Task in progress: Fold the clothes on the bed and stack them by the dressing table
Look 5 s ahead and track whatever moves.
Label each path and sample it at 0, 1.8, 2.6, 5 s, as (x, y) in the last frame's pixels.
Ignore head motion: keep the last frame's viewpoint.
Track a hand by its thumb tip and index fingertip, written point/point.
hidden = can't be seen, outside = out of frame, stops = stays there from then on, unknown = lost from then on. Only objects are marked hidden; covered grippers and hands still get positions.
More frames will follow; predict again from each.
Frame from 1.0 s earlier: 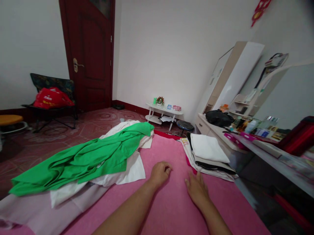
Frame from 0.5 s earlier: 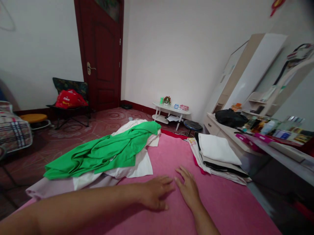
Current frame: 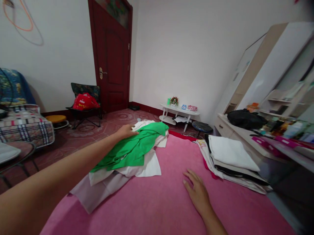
green short-sleeved garment: (132, 146) (178, 198) (225, 224) (193, 170)
left hand: (138, 133)/(137, 129) outside (176, 188)/(175, 183) (155, 138)/(153, 135)
right hand: (186, 180)/(184, 174) (200, 179)/(200, 170) (262, 182)/(266, 168) (231, 169)/(237, 158)

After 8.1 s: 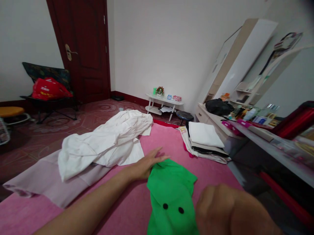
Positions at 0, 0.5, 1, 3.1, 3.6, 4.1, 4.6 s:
green short-sleeved garment: (172, 199) (197, 174) (178, 168) (172, 169) (167, 176) (160, 186) (170, 185)
left hand: (159, 174)/(169, 159) (131, 131)/(130, 131) (128, 121)/(122, 113) (163, 199)/(160, 193) unknown

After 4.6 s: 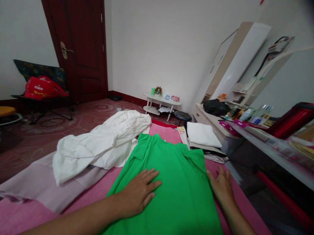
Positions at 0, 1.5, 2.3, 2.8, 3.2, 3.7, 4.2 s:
green short-sleeved garment: (169, 186) (159, 182) (159, 185) (154, 192) (154, 192) (157, 182) (159, 184)
left hand: (152, 195)/(162, 184) (146, 140)/(153, 137) (149, 139)/(149, 132) (143, 171)/(146, 158) (133, 171)/(141, 159) (149, 141)/(147, 133) unknown
right hand: (205, 169)/(214, 162) (192, 154)/(197, 145) (191, 153)/(193, 145) (187, 168)/(187, 158) (195, 164)/(193, 156) (180, 154)/(181, 147) (182, 137)/(183, 134)

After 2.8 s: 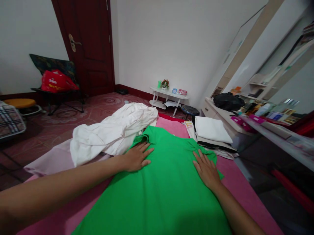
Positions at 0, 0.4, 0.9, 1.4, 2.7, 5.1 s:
green short-sleeved garment: (162, 183) (162, 183) (164, 173) (166, 174) (164, 176) (173, 158)
left hand: (150, 162)/(153, 150) (142, 161)/(149, 151) (156, 134)/(154, 127) unknown
right hand: (194, 162)/(194, 153) (203, 159)/(201, 151) (187, 148)/(188, 141) (190, 131)/(192, 129) (212, 177)/(210, 174) (174, 134)/(175, 130)

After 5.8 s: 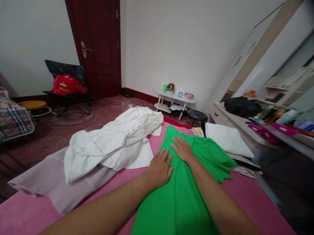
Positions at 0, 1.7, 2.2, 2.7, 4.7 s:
green short-sleeved garment: (179, 183) (179, 183) (184, 188) (189, 192) (176, 186)
left hand: (174, 169)/(173, 156) (177, 183)/(179, 170) (178, 182)/(181, 171) (178, 182)/(181, 171) (181, 141)/(180, 144)
right hand: (171, 145)/(170, 137) (193, 213)/(188, 204) unknown

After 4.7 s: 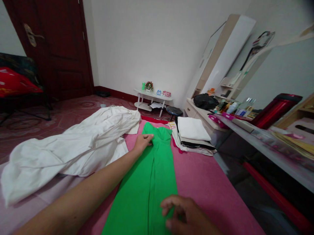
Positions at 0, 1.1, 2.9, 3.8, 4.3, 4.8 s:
green short-sleeved garment: (153, 176) (156, 168) (149, 194) (140, 214) (144, 206) (148, 198)
left hand: (155, 135)/(155, 138) (153, 144)/(153, 137) (173, 232)/outside (146, 212)/(144, 223) (154, 218)/(166, 198) (148, 229)/(156, 226)
right hand: (165, 222)/(162, 210) (168, 130)/(170, 129) outside outside unknown

